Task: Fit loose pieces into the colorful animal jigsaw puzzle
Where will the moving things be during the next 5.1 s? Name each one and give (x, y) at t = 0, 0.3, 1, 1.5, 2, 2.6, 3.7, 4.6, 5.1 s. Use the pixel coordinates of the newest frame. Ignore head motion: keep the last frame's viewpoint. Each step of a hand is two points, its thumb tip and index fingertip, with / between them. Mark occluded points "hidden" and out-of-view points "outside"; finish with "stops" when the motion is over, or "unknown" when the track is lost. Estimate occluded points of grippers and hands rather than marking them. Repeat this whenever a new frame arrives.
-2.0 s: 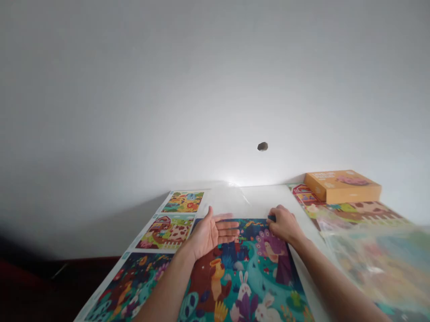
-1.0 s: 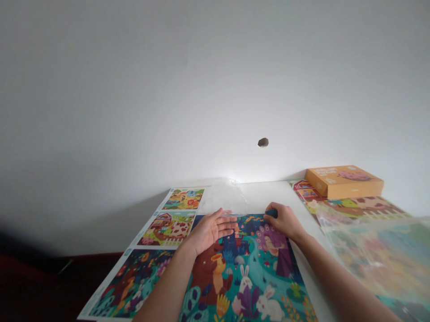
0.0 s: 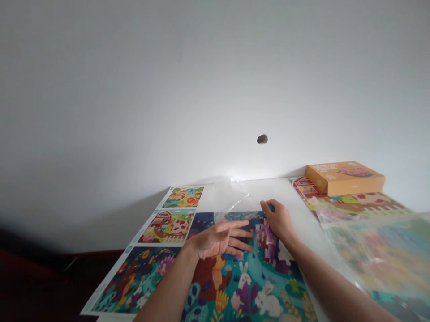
bunch of purple and blue jigsaw pieces: (266, 233) (253, 231) (249, 219) (245, 220) (246, 219) (244, 215) (238, 214) (243, 217) (237, 218)
left hand: (232, 231)/(249, 223) (255, 245)/(260, 224) (251, 234)/(252, 217) (250, 233)/(251, 213) (244, 229)/(245, 211) (239, 224)/(240, 207) (234, 218)/(234, 202) (240, 218)/(240, 208) (240, 221)/(243, 209)
right hand: (262, 201)/(263, 210) (256, 208)/(254, 208) (254, 207)/(255, 213) (245, 218)/(249, 223) (249, 217)/(250, 218) (250, 215)/(249, 212) (248, 218)/(249, 216) (249, 214)/(248, 224) (257, 216)/(252, 211)

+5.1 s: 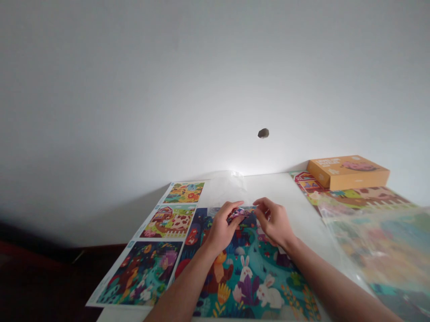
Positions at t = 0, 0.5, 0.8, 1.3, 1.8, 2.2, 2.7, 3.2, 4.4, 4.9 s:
left hand: (242, 216)/(244, 204) (241, 217)/(243, 212) (237, 213)/(238, 210) (236, 210)/(235, 208) (236, 209)/(235, 207) (240, 214)/(242, 207) (235, 209)/(236, 204) (236, 210)/(241, 201) (245, 221)/(247, 209) (236, 214)/(239, 205)
right hand: (258, 211)/(253, 206) (261, 218)/(261, 206) (264, 209)/(259, 204) (258, 206)/(256, 203) (248, 212)/(245, 212) (252, 211)/(250, 208) (250, 220)/(246, 204) (248, 214)/(246, 211) (250, 223)/(248, 213) (252, 246)/(247, 220)

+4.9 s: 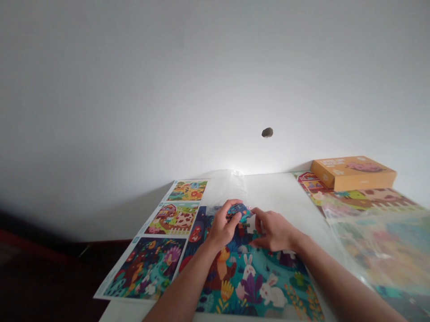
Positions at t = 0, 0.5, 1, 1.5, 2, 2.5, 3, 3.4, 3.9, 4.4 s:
bunch of purple and blue jigsaw pieces: (239, 212) (238, 211) (241, 214) (243, 216) (225, 203) (226, 204) (225, 200) (226, 201) (232, 206) (229, 205)
left hand: (239, 213)/(242, 204) (238, 211)/(243, 204) (242, 218)/(250, 210) (246, 222)/(252, 211) (225, 205)/(228, 197) (227, 204)/(227, 197) (225, 201)/(224, 194) (229, 203)/(229, 195) (235, 207)/(235, 198) (230, 205)/(232, 196)
right hand: (255, 245)/(250, 219) (260, 242)/(261, 236) (258, 259)/(255, 236) (251, 217)/(253, 218) (246, 224)/(242, 209) (245, 226)/(242, 202) (245, 216)/(239, 209) (246, 215)/(238, 212) (244, 225)/(244, 209) (245, 227)/(240, 215)

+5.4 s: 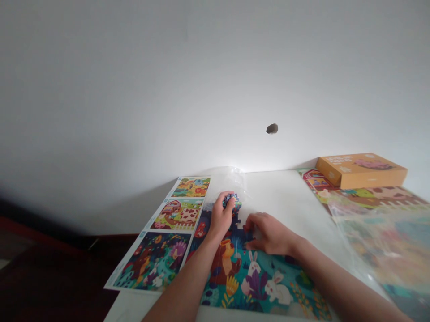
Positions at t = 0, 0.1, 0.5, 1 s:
bunch of purple and blue jigsaw pieces: (230, 200) (230, 201) (232, 204) (238, 208)
left hand: (234, 198)/(234, 194) (234, 198)/(234, 194) (235, 199)/(237, 195) (242, 205)/(246, 201)
right hand: (249, 248)/(247, 233) (249, 246)/(246, 233) (249, 235)/(246, 226) (250, 232)/(248, 229)

